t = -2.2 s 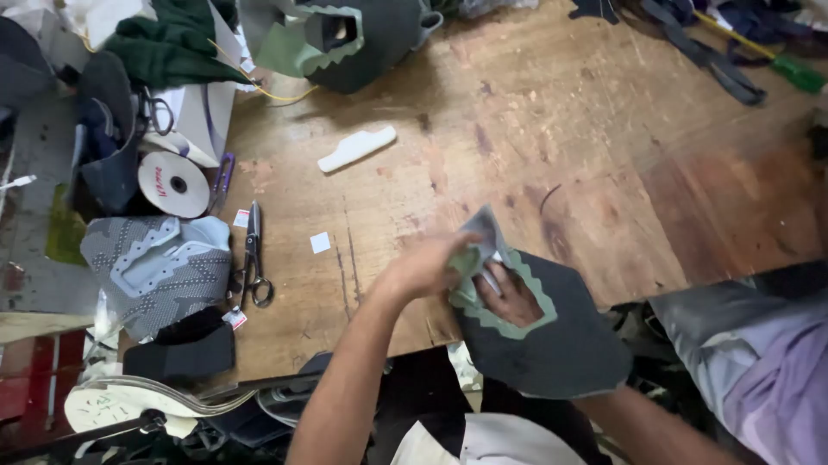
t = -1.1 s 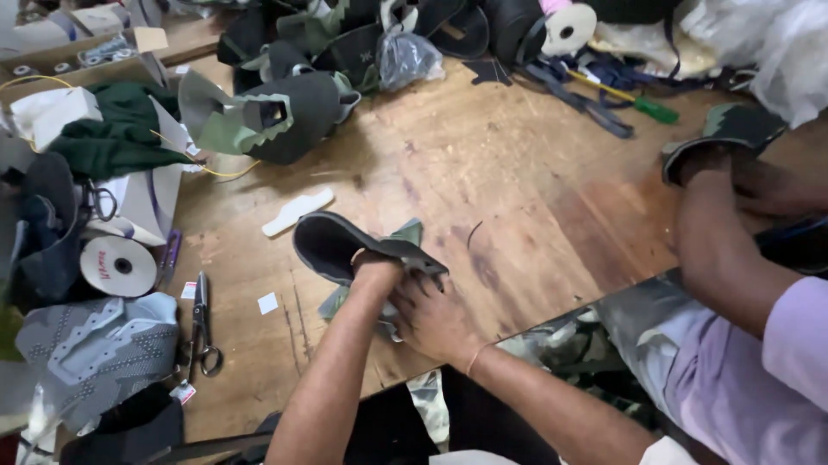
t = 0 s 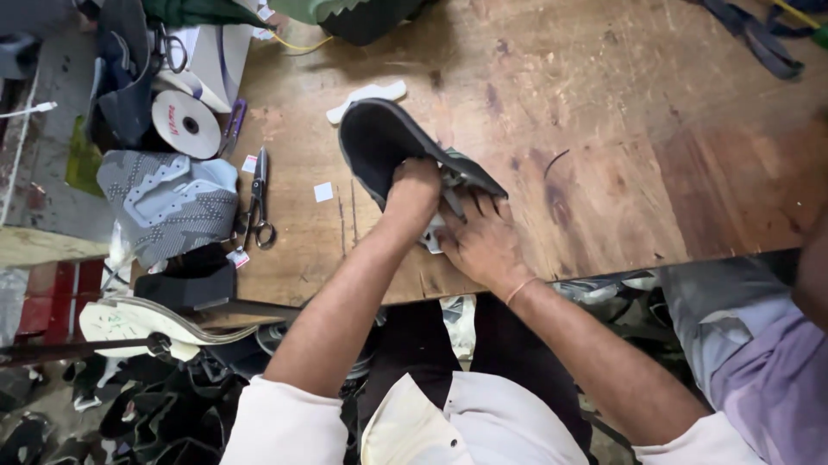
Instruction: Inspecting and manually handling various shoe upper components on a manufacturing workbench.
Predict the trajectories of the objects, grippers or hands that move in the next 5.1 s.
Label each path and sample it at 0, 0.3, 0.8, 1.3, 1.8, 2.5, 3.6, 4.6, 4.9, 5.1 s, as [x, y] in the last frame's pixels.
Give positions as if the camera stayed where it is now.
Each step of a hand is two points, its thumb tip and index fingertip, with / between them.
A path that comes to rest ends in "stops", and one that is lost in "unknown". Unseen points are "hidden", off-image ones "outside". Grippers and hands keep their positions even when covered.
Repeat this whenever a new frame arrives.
black shoe upper with green trim: [404, 155] [421, 192] [418, 174] [415, 179] [416, 182] [404, 177] [426, 169] [427, 227] stops
left hand: [430, 188]/[430, 181] [435, 242]/[442, 235] [469, 187]/[465, 190] [444, 218]/[443, 209] [444, 212]/[442, 206] [435, 195]/[430, 200] [429, 233]/[434, 236] [456, 242]/[450, 201] [426, 237]/[419, 193] [422, 235]/[418, 192]
right hand: [440, 238]/[442, 203] [442, 247]/[452, 225] [431, 249]/[446, 231] [431, 249]/[440, 223] [432, 248]/[448, 231] [436, 282]/[442, 239] [456, 182]/[444, 172] [417, 256]/[417, 214] [429, 235]/[413, 193] [430, 238]/[415, 199]

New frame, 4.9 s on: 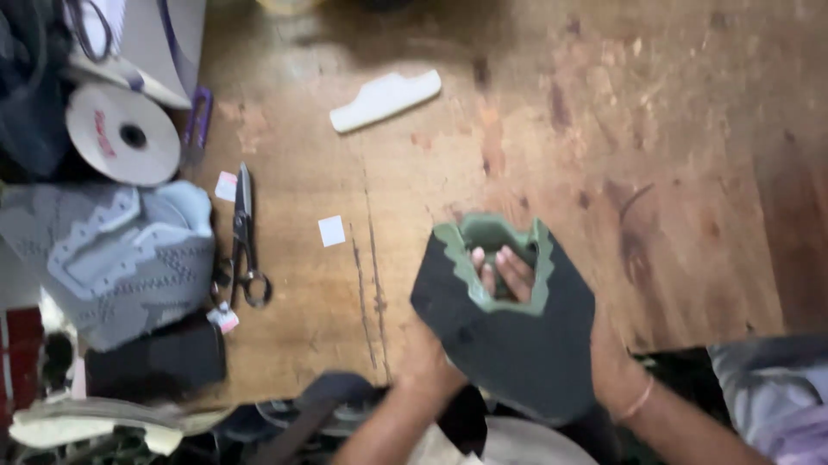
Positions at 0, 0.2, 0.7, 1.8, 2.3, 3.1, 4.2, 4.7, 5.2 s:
black shoe upper with green trim: [505, 316] [498, 309] [500, 317] [496, 274] [512, 248] [522, 226] [555, 211] [572, 235] [560, 213]
left hand: [496, 316]/[493, 266] [489, 310]/[490, 263] [477, 296]/[497, 257] [514, 313]/[522, 262] [544, 301]/[509, 241] [488, 225]/[489, 214] [500, 259]/[497, 242] [550, 336]/[554, 270] [547, 317]/[531, 270]
right hand: [506, 322]/[489, 271] [504, 321]/[488, 274] [481, 322]/[470, 282] [563, 325]/[625, 276] [604, 431]/[619, 431] [519, 288]/[516, 243] [576, 255]/[552, 246] [591, 261]/[569, 245] [542, 256]/[529, 232]

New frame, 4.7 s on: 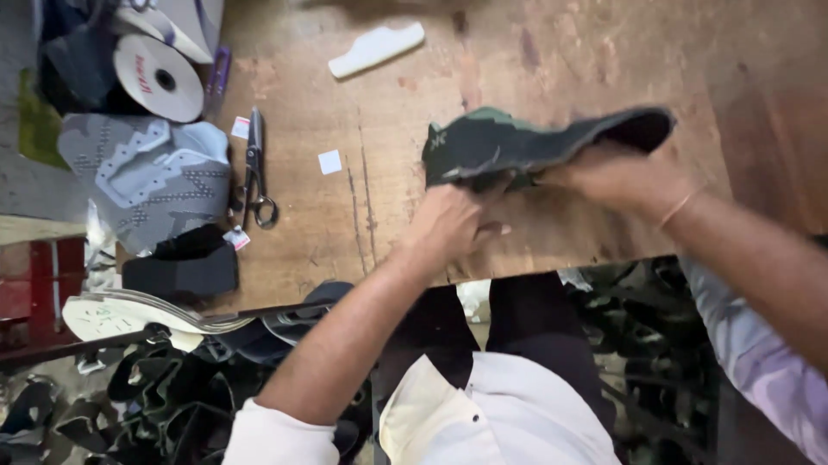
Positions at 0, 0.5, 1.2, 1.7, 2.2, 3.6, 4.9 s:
black shoe upper with green trim: [530, 145] [520, 127] [521, 142] [516, 147] [448, 171] [428, 147] [422, 148]
left hand: [509, 230]/[510, 169] [509, 218]/[493, 174] [512, 243]/[502, 197] [493, 242]/[481, 228] [397, 192]/[388, 173] [460, 148]/[448, 125] [449, 144]/[440, 135]
right hand: [553, 176]/[534, 164] [509, 174]/[499, 155] [493, 174]/[475, 160] [484, 203]/[484, 175] [427, 224]/[429, 181] [501, 179]/[499, 164] [470, 177]/[477, 155]

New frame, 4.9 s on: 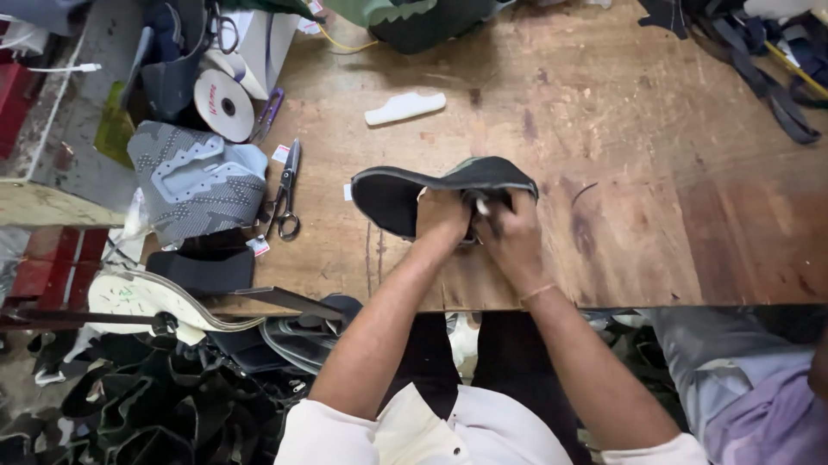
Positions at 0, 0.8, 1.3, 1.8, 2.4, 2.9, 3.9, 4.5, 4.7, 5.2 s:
black shoe upper with green trim: [442, 189] [443, 193] [441, 193] [446, 197] [448, 187] [450, 193] [439, 211] [438, 205] [430, 200] [423, 188]
left hand: [465, 190]/[458, 182] [464, 195]/[463, 192] [473, 206]/[469, 186] [461, 204]/[465, 186] [465, 197]/[475, 181] [470, 207]/[468, 196] [448, 201]/[444, 179] [452, 206]/[454, 191] [438, 208]/[438, 186] [442, 216]/[429, 189]
right hand: [481, 217]/[489, 200] [478, 240]/[473, 222] [494, 217]/[494, 202] [480, 218]/[490, 205] [486, 212]/[484, 206] [470, 230]/[484, 215] [471, 227]/[480, 224] [454, 246]/[457, 214] [455, 230]/[452, 212] [461, 251]/[448, 226]

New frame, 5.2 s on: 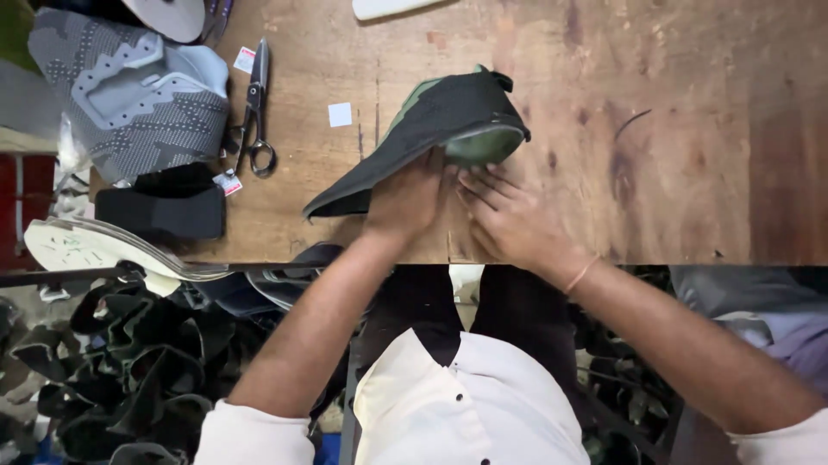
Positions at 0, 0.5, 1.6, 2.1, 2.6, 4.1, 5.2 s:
black shoe upper with green trim: [430, 134] [433, 133] [584, 211] [513, 259] [530, 234] [567, 191] [543, 211]
left hand: [453, 170]/[438, 133] [444, 170]/[439, 145] [547, 307]/[537, 255] [506, 259]/[509, 222] [478, 249]/[456, 257] [476, 216]/[494, 188] [456, 228]/[478, 196]
right hand: [477, 218]/[461, 186] [466, 174]/[458, 155] [507, 278]/[522, 218] [525, 233]/[521, 187] [493, 219]/[485, 191] [493, 271]/[498, 221] [442, 312]/[455, 258]

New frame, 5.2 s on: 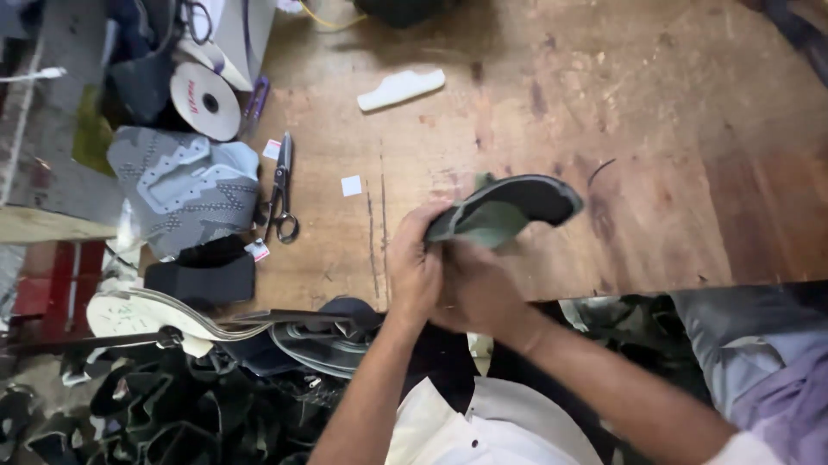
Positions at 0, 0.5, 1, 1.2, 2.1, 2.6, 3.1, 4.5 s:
black shoe upper with green trim: [404, 10] [404, 10] outside outside [547, 198] [523, 183] [540, 172] [540, 232]
right hand: [428, 306]/[435, 261] [530, 264]/[500, 246] outside [502, 88]/[518, 4] [572, 222]/[598, 184] [519, 194]/[537, 181] [534, 199]/[548, 188] [502, 260]/[496, 217]

